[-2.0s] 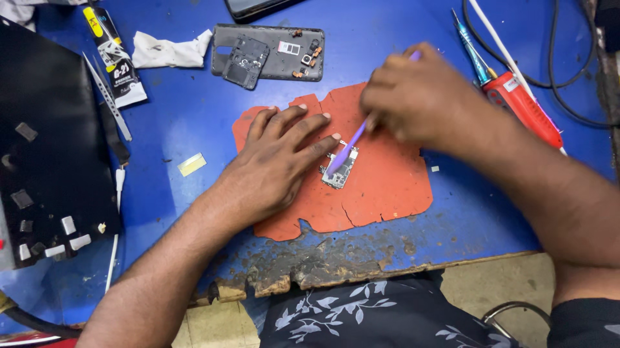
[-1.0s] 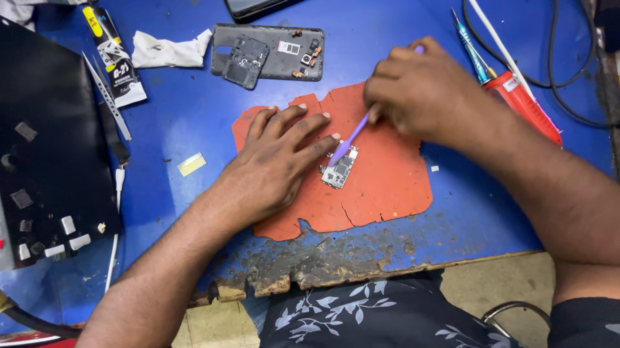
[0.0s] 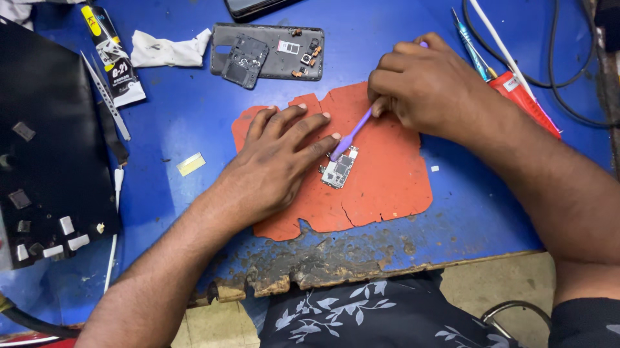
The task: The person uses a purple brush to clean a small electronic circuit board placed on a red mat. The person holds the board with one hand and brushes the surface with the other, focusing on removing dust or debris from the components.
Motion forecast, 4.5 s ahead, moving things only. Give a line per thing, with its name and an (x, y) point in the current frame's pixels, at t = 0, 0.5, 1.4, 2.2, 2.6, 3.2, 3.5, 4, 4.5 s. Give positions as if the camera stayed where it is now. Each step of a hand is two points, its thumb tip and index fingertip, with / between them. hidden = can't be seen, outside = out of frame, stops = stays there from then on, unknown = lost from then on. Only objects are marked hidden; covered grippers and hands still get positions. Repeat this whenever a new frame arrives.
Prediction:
purple toothbrush: (376, 106) (356, 138) (375, 108) (359, 135) (355, 141) (363, 126) (372, 114) (355, 141) (377, 104)
right hand: (372, 116)/(375, 108) (381, 135)/(375, 129) (375, 115)/(378, 108) (377, 131)/(374, 125) (372, 137)/(374, 130) (378, 130)/(367, 123) (372, 122)/(367, 114) (373, 135)/(370, 128) (381, 109)/(374, 104)

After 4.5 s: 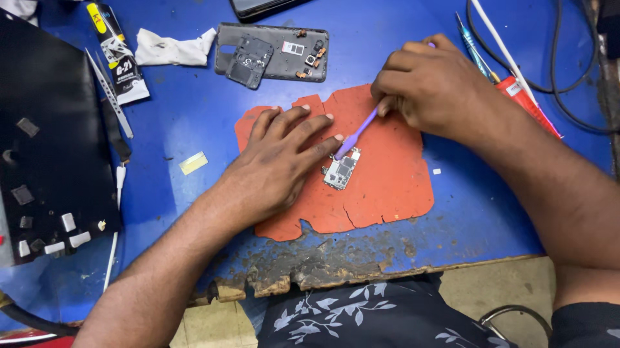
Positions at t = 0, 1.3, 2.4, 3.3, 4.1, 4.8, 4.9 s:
purple toothbrush: (381, 105) (378, 113) (376, 113) (381, 118) (371, 134) (368, 138) (381, 120)
right hand: (385, 110)/(378, 105) (380, 123)/(375, 114) (378, 122)/(370, 114) (394, 123)/(377, 118) (391, 133)/(380, 128) (384, 134)/(379, 129) (391, 129)/(379, 122)

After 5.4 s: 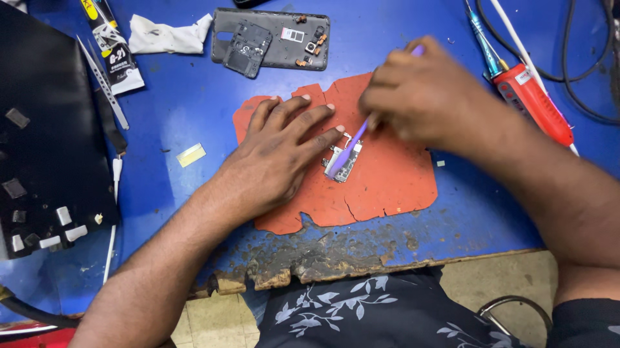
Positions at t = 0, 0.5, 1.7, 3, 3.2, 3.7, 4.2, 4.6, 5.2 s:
purple toothbrush: (372, 116) (377, 108) (365, 123) (379, 103) (371, 114) (365, 122) (377, 103) (378, 104) (385, 95)
right hand: (388, 120)/(377, 111) (389, 120)/(375, 111) (387, 122)/(375, 112) (377, 109)/(372, 104) (381, 123)/(371, 117) (384, 123)/(374, 114) (381, 114)/(375, 107) (377, 113)/(374, 104) (378, 108)/(376, 100)

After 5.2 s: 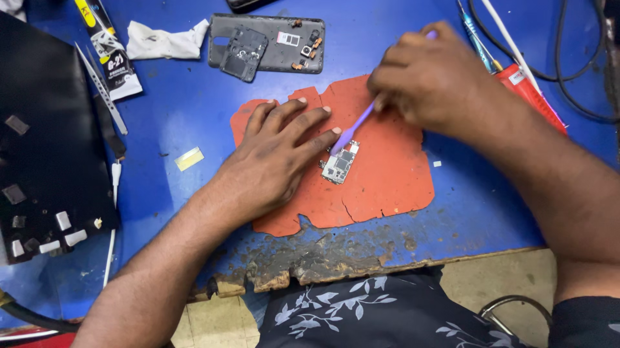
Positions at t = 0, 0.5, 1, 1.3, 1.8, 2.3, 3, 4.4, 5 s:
purple toothbrush: (380, 98) (357, 132) (359, 130) (335, 152) (253, 119) (274, 131) (285, 147) (296, 144) (299, 138)
small circuit board: (339, 161) (339, 161) (339, 160) (339, 167) (330, 161) (333, 147) (343, 147) stops
left hand: (299, 164)/(333, 133) (298, 161)/(333, 134) (307, 159)/(334, 126) (327, 168)/(329, 106) (269, 124)/(268, 107) (269, 141)/(274, 126) (285, 157)/(300, 145) (293, 162)/(307, 147) (295, 159)/(304, 148)
right hand: (373, 111)/(371, 102) (371, 126)/(364, 125) (368, 132)/(367, 123) (342, 148)/(344, 134) (357, 172)/(330, 142) (349, 162)/(357, 123) (370, 148)/(332, 132) (374, 148)/(333, 132) (377, 149)/(331, 130)

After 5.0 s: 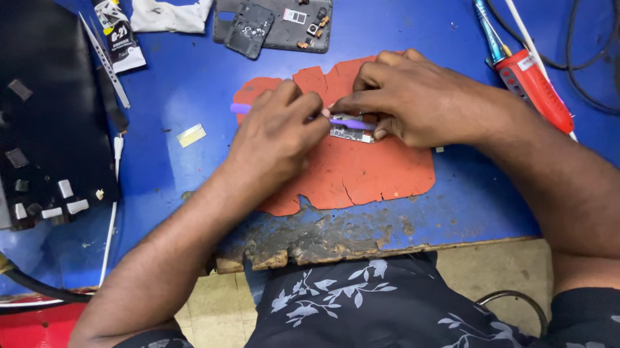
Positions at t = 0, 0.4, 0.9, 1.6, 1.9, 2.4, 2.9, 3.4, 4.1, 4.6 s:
purple toothbrush: (304, 117) (293, 113) (290, 117) (291, 116) (289, 117) (293, 118) (296, 124) (281, 111) (285, 112) (308, 118)
left hand: (300, 138)/(309, 127) (300, 132)/(318, 113) (294, 136)/(309, 123) (300, 133)/(317, 118) (292, 136)/(310, 122) (290, 138)/(308, 124) (296, 137)/(312, 123) (294, 131)/(307, 120) (290, 127)/(305, 117) (302, 140)/(316, 126)
right hand: (382, 132)/(336, 110) (384, 141)/(334, 110) (376, 161)/(338, 112) (379, 166)/(340, 111) (377, 164)/(334, 111) (384, 165)/(330, 112) (382, 156)/(330, 116) stops

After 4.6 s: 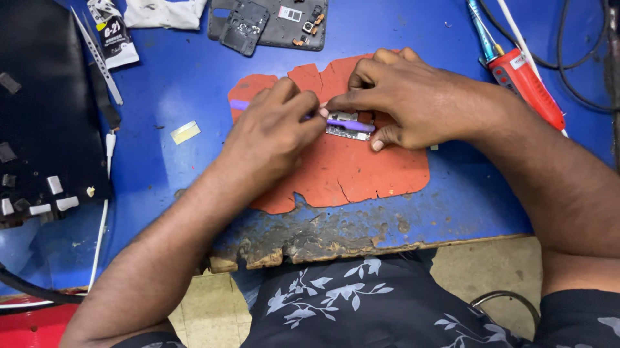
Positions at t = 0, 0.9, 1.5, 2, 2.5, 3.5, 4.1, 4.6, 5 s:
purple toothbrush: (303, 116) (273, 113) (279, 115) (289, 121) (282, 112) (276, 115) (274, 115) (297, 124) (279, 110)
left hand: (297, 137)/(312, 124) (277, 131)/(297, 118) (278, 134)/(299, 121) (285, 141)/(305, 124) (286, 129)/(305, 116) (275, 131)/(299, 116) (278, 132)/(299, 117) (286, 145)/(308, 124) (284, 137)/(303, 115)
right hand: (376, 152)/(330, 107) (375, 155)/(325, 114) (377, 154)/(324, 111) (374, 154)/(325, 112) (375, 156)/(322, 112) (376, 155)/(326, 113) (377, 155)/(322, 112) (377, 122)/(334, 109) (370, 115)/(337, 101)

